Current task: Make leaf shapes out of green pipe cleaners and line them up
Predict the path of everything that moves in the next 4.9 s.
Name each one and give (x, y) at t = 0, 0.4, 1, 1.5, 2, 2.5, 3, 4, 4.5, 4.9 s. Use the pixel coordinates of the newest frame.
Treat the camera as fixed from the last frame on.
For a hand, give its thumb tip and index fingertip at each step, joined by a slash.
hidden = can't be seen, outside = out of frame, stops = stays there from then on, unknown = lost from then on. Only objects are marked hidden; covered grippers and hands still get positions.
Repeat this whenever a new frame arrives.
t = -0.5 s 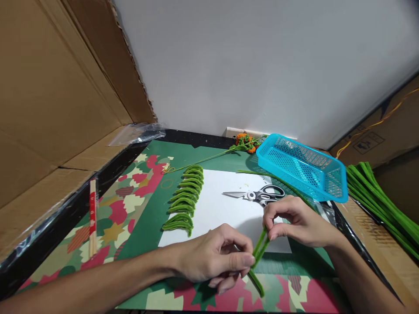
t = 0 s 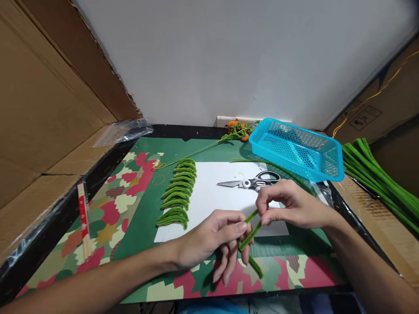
black and white scissors: (247, 184) (247, 184) (247, 184) (247, 184) (247, 184) (247, 184) (247, 184) (246, 183) (246, 171) (257, 170)
green pipe cleaner: (252, 220) (250, 228) (248, 232) (249, 241) (242, 219) (241, 218) (248, 219) (242, 210) (229, 198) (216, 187)
left hand: (250, 224)/(251, 249) (251, 235)/(249, 262) (250, 239)/(253, 279) (258, 249)/(254, 290) (253, 239)/(247, 263) (250, 236)/(250, 239) (250, 234)/(239, 236) (247, 225)/(235, 233) (236, 211)/(232, 224) (221, 202)/(223, 220)
right hand: (258, 225)/(266, 222) (255, 234)/(260, 227) (256, 239)/(261, 233) (258, 254)/(260, 241) (260, 235)/(244, 216) (247, 222)/(240, 207) (253, 214)/(249, 204) (264, 186)/(251, 176) (265, 176)/(258, 159) (253, 184)/(258, 165)

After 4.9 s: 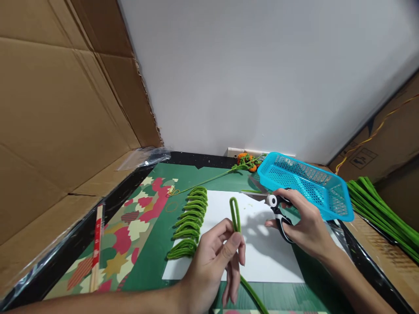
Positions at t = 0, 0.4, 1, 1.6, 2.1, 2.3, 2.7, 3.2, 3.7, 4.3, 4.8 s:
black and white scissors: (272, 202) (270, 205) (264, 212) (264, 214) (269, 219) (268, 221) (269, 224) (271, 225) (268, 220) (271, 223) (270, 201)
green pipe cleaner: (235, 216) (244, 216) (251, 225) (249, 227) (256, 231) (256, 237) (258, 239) (260, 239) (257, 235) (257, 238) (253, 238)
left hand: (241, 233)/(241, 253) (250, 232)/(248, 254) (254, 239)/(252, 259) (250, 238)/(248, 261) (261, 248)/(252, 269) (267, 254)/(255, 275) (264, 255)/(256, 276) (266, 255)/(257, 276) (263, 247)/(255, 269) (263, 254)/(258, 278) (258, 251)/(253, 271)
right hand: (268, 216)/(273, 197) (267, 216)/(270, 199) (279, 220)/(267, 199) (284, 223)/(268, 201) (272, 225)/(267, 206) (268, 229)/(265, 210) (265, 233)/(265, 212) (265, 235)/(265, 212) (273, 230)/(266, 210) (281, 229)/(266, 209) (273, 213)/(269, 197)

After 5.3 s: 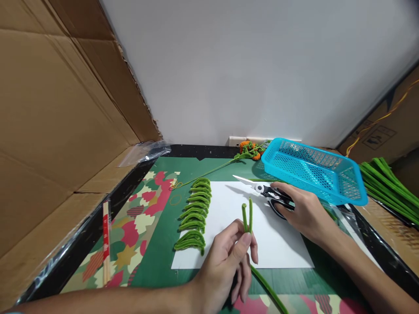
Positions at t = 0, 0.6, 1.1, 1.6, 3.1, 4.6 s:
black and white scissors: (261, 189) (260, 199) stops
green pipe cleaner: (245, 224) (249, 222) (255, 224) (257, 226) (274, 246) (262, 219)
short green pipe cleaner piece: (251, 216) (260, 227) stops
left hand: (252, 232)/(255, 252) (252, 230)/(251, 257) (256, 234)/(251, 262) (259, 234)/(253, 263) (268, 250)/(253, 279) (259, 235)/(263, 255)
right hand: (277, 200)/(269, 186) (278, 206)/(265, 195) (270, 214)/(264, 212) (270, 214)/(265, 217) (289, 241)/(290, 247) (263, 216)/(258, 219)

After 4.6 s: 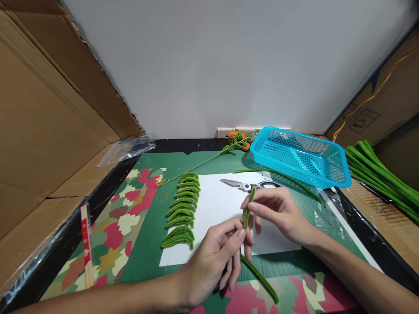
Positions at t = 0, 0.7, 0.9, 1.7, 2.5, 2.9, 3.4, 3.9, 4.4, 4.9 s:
green pipe cleaner: (248, 212) (259, 221) (256, 225) (246, 221) (245, 221) (251, 236) (249, 231) (247, 230) (247, 218) (241, 222)
left hand: (246, 227)/(251, 246) (256, 248)/(237, 214) (243, 229)/(247, 229) (254, 239)/(243, 216) (247, 228)/(246, 219) (240, 217)/(241, 226) (242, 223)/(241, 232) (244, 222)/(241, 230) (240, 222)/(245, 226) (240, 221)/(240, 228)
right hand: (248, 209)/(244, 212) (253, 216)/(244, 217) (254, 221)/(240, 221) (254, 226)/(241, 227) (254, 229)/(250, 235) (256, 252)/(248, 247) (254, 239)/(259, 243) (251, 237)/(256, 237) (252, 229)/(256, 228) (249, 231)/(243, 237)

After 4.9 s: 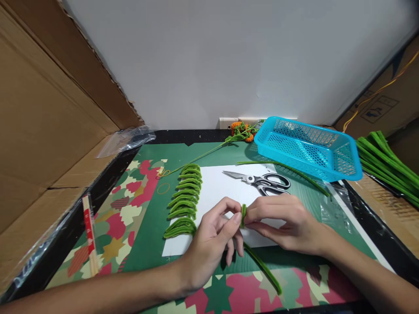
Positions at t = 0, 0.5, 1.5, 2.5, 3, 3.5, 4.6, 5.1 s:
left hand: (243, 213)/(242, 220) (241, 211)/(240, 212) (247, 218)/(244, 226) (244, 214)/(238, 217) (243, 213)/(241, 224) (250, 223)/(245, 227) (251, 221)/(245, 226) (245, 214)/(242, 219)
right hand: (252, 224)/(245, 230) (252, 216)/(239, 199) (254, 216)/(247, 215) (244, 216)/(247, 221) (258, 214)/(248, 214) (252, 219)/(252, 223) (251, 221)/(253, 228) (251, 223)/(247, 225)

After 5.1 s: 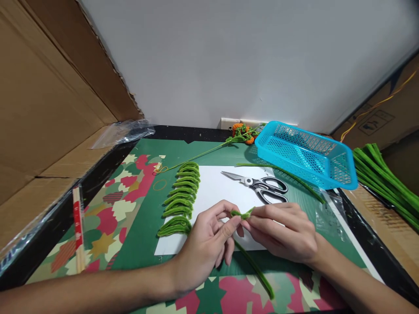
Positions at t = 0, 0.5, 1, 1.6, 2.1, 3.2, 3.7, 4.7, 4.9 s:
green pipe cleaner: (242, 215) (240, 215) (237, 216) (236, 214) (249, 209) (241, 204) (242, 208) (243, 193) (246, 196)
left hand: (243, 216)/(240, 221) (242, 212)/(239, 218) (242, 213)/(239, 224) (242, 214)/(240, 224) (249, 207)/(241, 216) (249, 205)/(236, 214) (240, 210)/(245, 215) (240, 199)/(235, 208) (251, 206)/(236, 217)
right hand: (250, 226)/(245, 228) (249, 223)/(249, 225) (264, 234)/(247, 218) (242, 210)/(247, 226) (255, 208)/(249, 211) (251, 209)/(243, 216) (251, 212)/(248, 220) (254, 198)/(249, 204) (256, 200)/(251, 205)

